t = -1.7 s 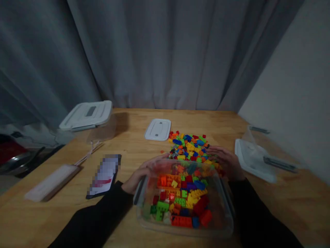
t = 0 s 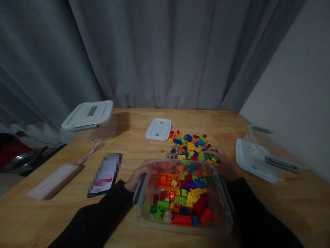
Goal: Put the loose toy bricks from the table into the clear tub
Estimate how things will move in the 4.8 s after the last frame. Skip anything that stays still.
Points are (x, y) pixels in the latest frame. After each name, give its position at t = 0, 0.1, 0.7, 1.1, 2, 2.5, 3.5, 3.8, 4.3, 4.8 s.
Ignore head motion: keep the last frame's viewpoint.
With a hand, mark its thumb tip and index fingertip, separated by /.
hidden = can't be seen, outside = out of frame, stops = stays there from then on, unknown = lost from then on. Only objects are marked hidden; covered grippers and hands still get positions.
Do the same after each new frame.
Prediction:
green rectangular brick: (202, 157) (203, 156) (204, 177) (204, 187) (202, 210) stops
right hand: (204, 162)/(203, 154) (205, 160)/(205, 153) (210, 185)/(199, 171) (217, 195)/(199, 177) (211, 150)/(210, 150) (207, 156)/(211, 158) (204, 159)/(211, 162) (204, 159)/(210, 162) (208, 166)/(207, 162) (210, 170)/(208, 163)

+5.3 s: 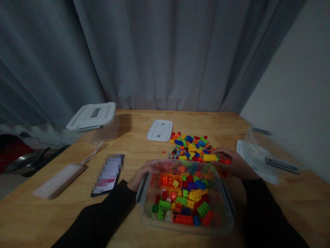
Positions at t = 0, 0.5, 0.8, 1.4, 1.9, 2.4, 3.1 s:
long yellow brick: (210, 158) (188, 174) (188, 190) (187, 208) (188, 205) (188, 205) (190, 203)
right hand: (213, 162)/(212, 154) (193, 180)/(188, 170) (188, 199)/(188, 190) (185, 206)/(194, 200) (187, 209)/(194, 196) (187, 200)/(191, 195) (217, 138)/(219, 140)

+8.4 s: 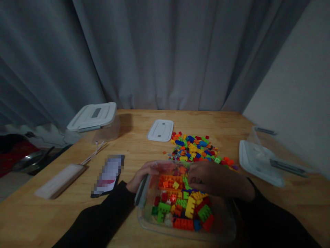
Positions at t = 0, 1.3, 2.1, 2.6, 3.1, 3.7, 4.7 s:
small lime green brick: (186, 183) (187, 194) stops
orange rectangular brick: (227, 161) (227, 161) (227, 161) (227, 161) (227, 161) (223, 157) (228, 154)
right hand: (192, 184)/(193, 189) (189, 186)/(192, 191) (227, 155)/(230, 152) (230, 162)/(228, 156) (229, 161)/(226, 154) (225, 153)/(222, 148) (229, 153)/(226, 149)

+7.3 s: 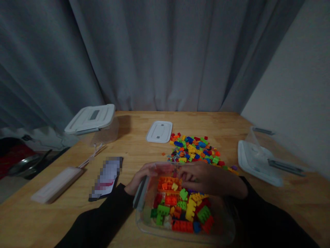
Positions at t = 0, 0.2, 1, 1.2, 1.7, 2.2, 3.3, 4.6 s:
right hand: (184, 184)/(181, 181) (198, 155)/(198, 155) (221, 152)/(221, 151) (220, 152)/(220, 153) (220, 153)/(219, 152) stops

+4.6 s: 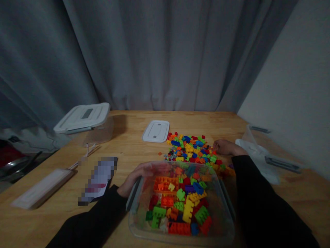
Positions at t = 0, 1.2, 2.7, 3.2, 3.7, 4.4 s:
small red-orange brick: (214, 151) (212, 149) (176, 203) (177, 208) stops
right hand: (219, 152)/(214, 150) (216, 148)/(212, 147) (179, 200)/(176, 201) (212, 144)/(213, 144) (222, 161)/(219, 155) (223, 162)/(218, 157)

